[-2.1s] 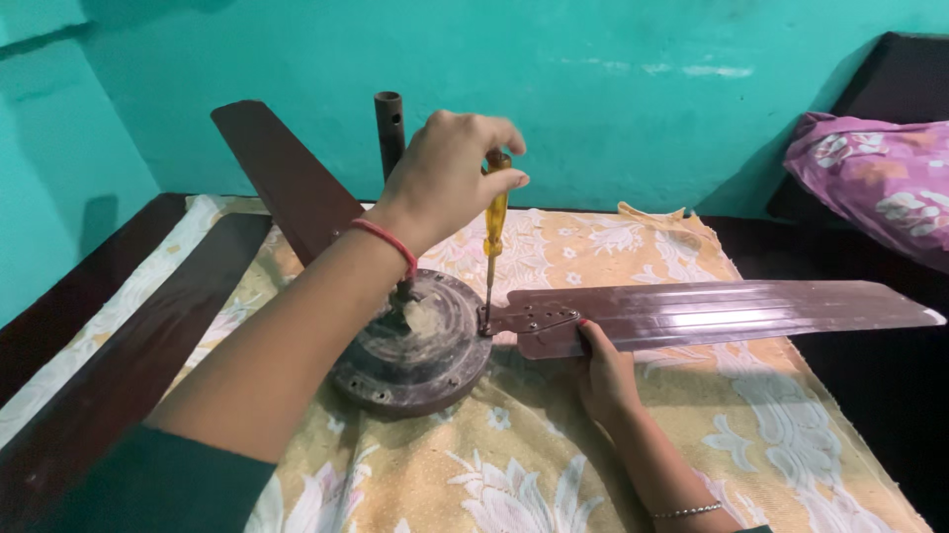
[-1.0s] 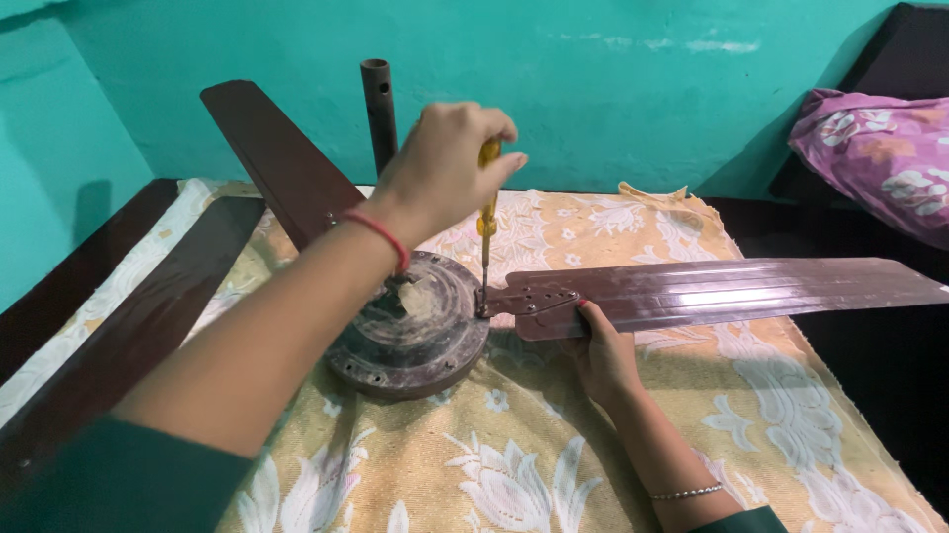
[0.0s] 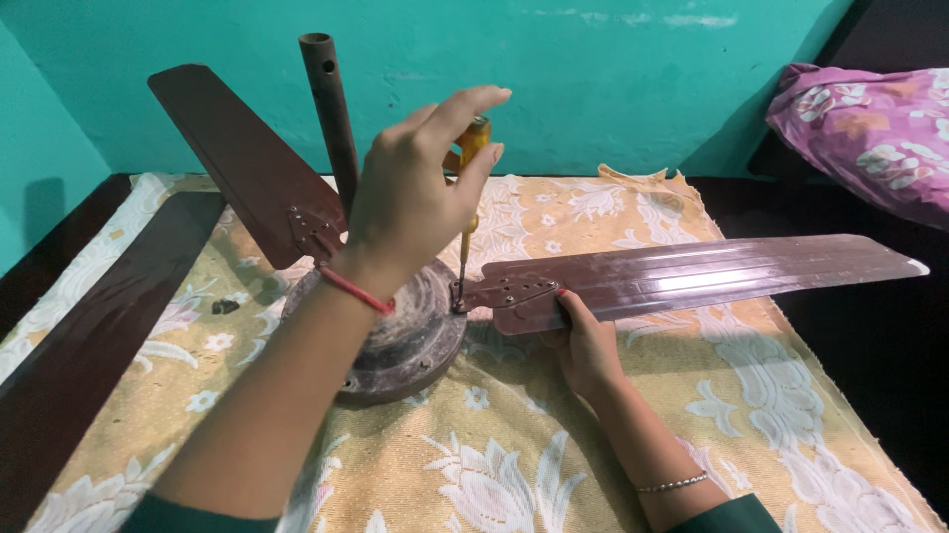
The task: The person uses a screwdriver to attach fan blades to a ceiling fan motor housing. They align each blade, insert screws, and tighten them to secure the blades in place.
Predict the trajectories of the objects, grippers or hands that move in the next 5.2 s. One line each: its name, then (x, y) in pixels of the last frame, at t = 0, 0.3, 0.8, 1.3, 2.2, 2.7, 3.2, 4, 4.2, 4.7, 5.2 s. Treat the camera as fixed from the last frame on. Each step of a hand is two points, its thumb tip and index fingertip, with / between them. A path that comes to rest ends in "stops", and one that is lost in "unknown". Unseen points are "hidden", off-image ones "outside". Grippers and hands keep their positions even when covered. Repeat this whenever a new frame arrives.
yellow-handled screwdriver: (470, 206) (456, 202) (449, 206) (448, 203) (462, 201) stops
left hand: (493, 149)/(495, 102) (467, 130)/(470, 114) (505, 146)/(447, 125) (475, 142)/(451, 128) (483, 143)/(460, 105) (489, 151)/(474, 121) (483, 134)/(464, 107) (495, 140)/(464, 109) (493, 134)/(477, 102) (496, 127)/(478, 101) (486, 136)/(475, 105)

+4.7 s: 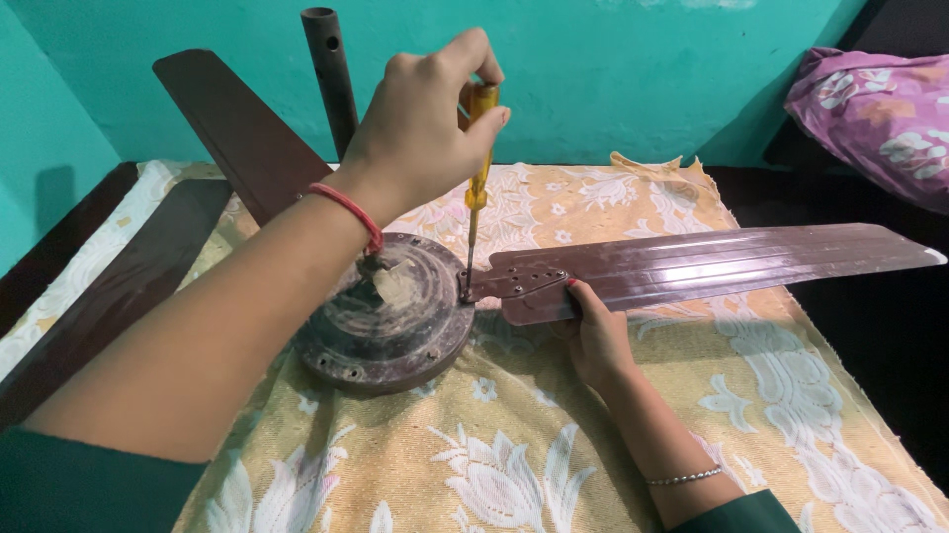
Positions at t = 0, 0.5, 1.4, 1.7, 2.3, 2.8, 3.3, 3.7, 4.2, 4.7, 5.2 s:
yellow-handled screwdriver: (477, 184) (477, 184) (483, 178) (475, 172) (462, 175) (469, 176) (467, 175) (458, 176) (465, 179) (475, 179) (461, 173)
left hand: (508, 111)/(489, 83) (497, 120)/(486, 88) (515, 150)/(498, 79) (497, 139)/(483, 60) (485, 145)/(461, 69) (504, 157)/(485, 74) (489, 157)/(473, 72) (487, 143)/(452, 80) (478, 166)/(480, 96) (487, 169)/(494, 91) (484, 154)/(460, 82)

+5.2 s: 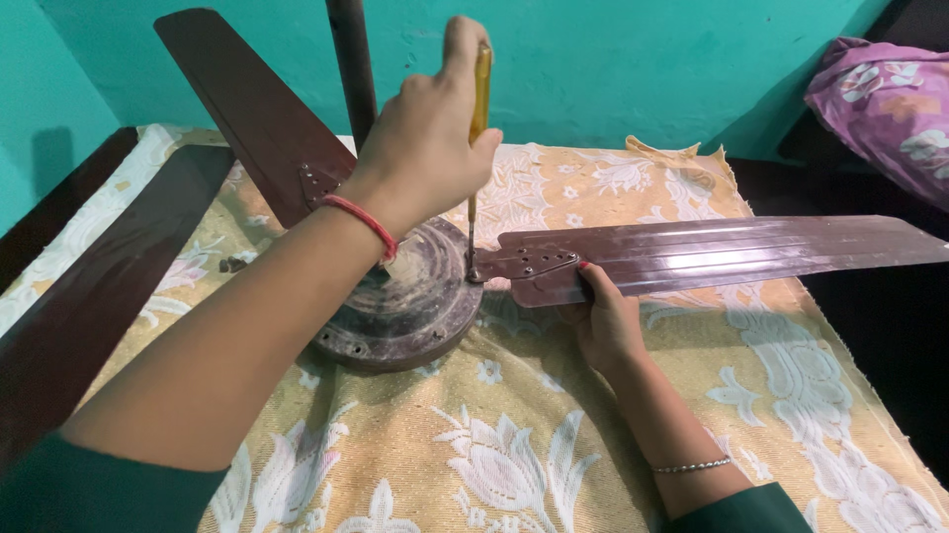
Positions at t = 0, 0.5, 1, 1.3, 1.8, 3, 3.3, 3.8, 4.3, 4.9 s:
left hand: (502, 129)/(482, 49) (499, 127)/(468, 56) (522, 111)/(500, 45) (522, 118)/(505, 54) (525, 85)/(491, 46) (524, 74)/outside (530, 100)/(496, 64) (514, 90)/(479, 66) (510, 93)/(497, 56) (509, 114)/(471, 59)

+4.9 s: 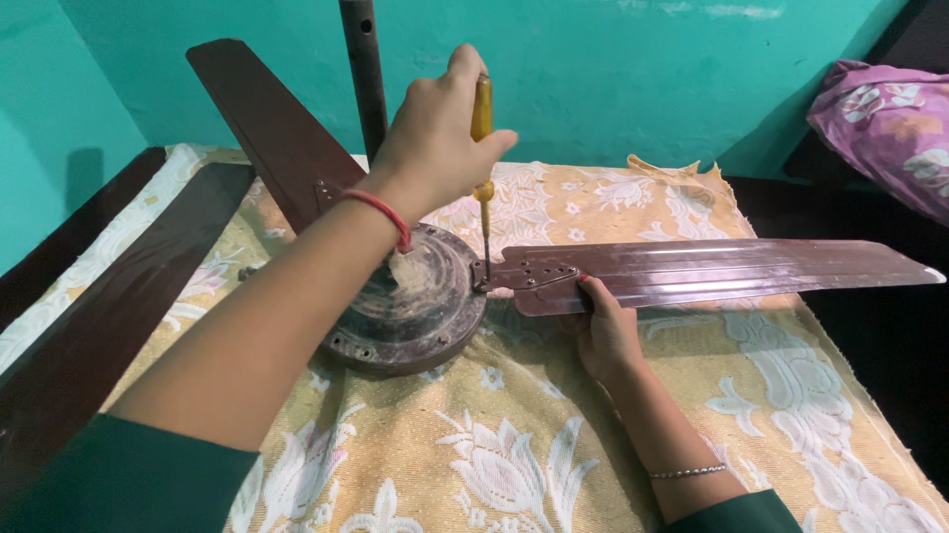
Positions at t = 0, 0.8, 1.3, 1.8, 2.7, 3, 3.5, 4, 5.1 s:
yellow-handled screwdriver: (483, 172) (493, 172) (498, 171) (499, 172) (480, 171) (479, 172) (509, 175) (484, 158) (490, 173)
left hand: (511, 135)/(475, 85) (515, 149)/(499, 87) (503, 151)/(493, 92) (523, 157)/(513, 60) (502, 119)/(464, 64) (484, 138)/(468, 94) (543, 145)/(506, 82) (506, 110)/(465, 66) (516, 131)/(488, 84)

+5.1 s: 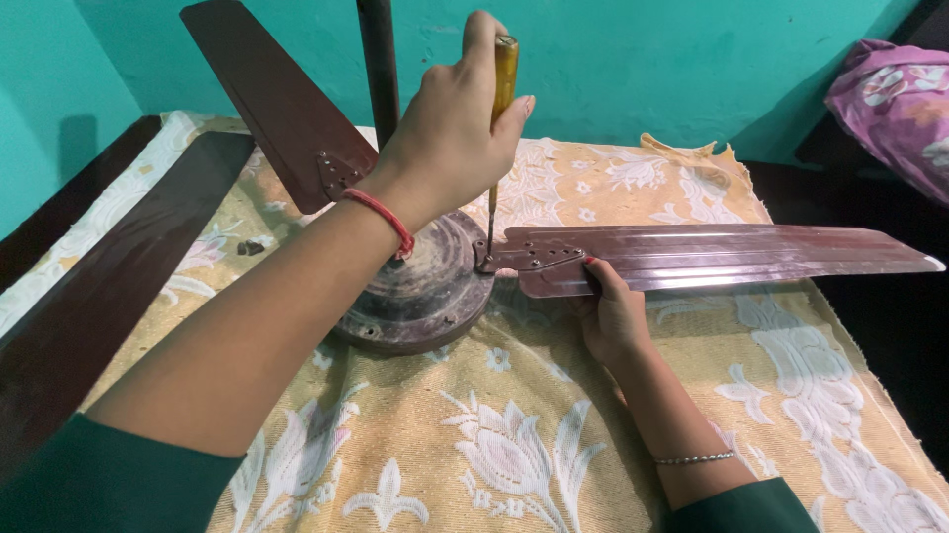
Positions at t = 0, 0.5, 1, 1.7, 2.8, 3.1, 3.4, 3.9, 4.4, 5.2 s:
yellow-handled screwdriver: (498, 145) (504, 145) (505, 147) (523, 149) (512, 145) (517, 148) (508, 148) (517, 148) (515, 146) (506, 147)
left hand: (527, 101)/(499, 48) (536, 105)/(512, 48) (533, 107)/(512, 49) (557, 116)/(558, 49) (555, 87)/(546, 27) (547, 90)/(545, 48) (556, 76)/(539, 45) (543, 88)/(553, 45) (552, 64)/(547, 41) (552, 43)/(547, 18)

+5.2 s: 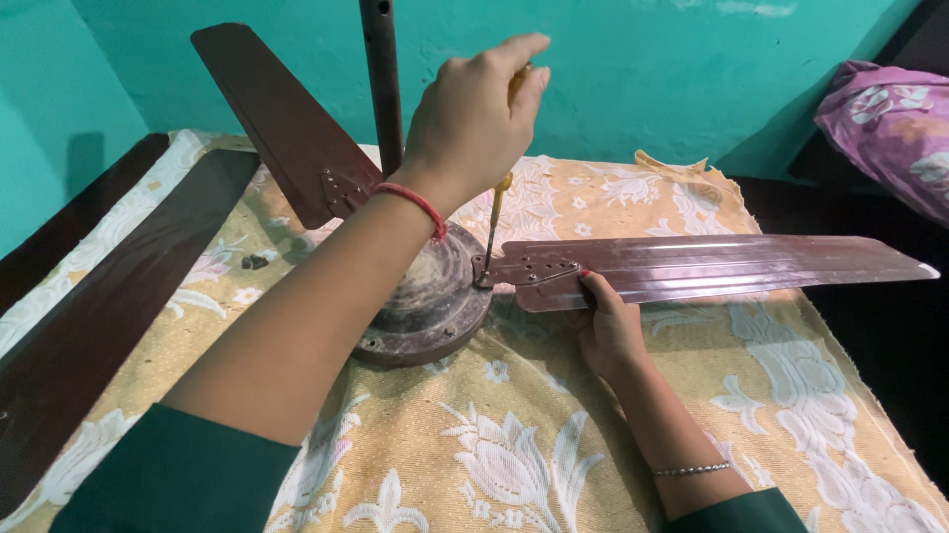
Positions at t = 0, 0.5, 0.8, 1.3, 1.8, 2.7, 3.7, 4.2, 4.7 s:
left hand: (549, 70)/(545, 47) (547, 73)/(538, 62) (525, 80)/(529, 71) (548, 92)/(548, 68) (551, 93)/(543, 72) (546, 81)/(539, 49) (536, 90)/(521, 64) (528, 99)/(517, 61) (518, 121)/(509, 70)

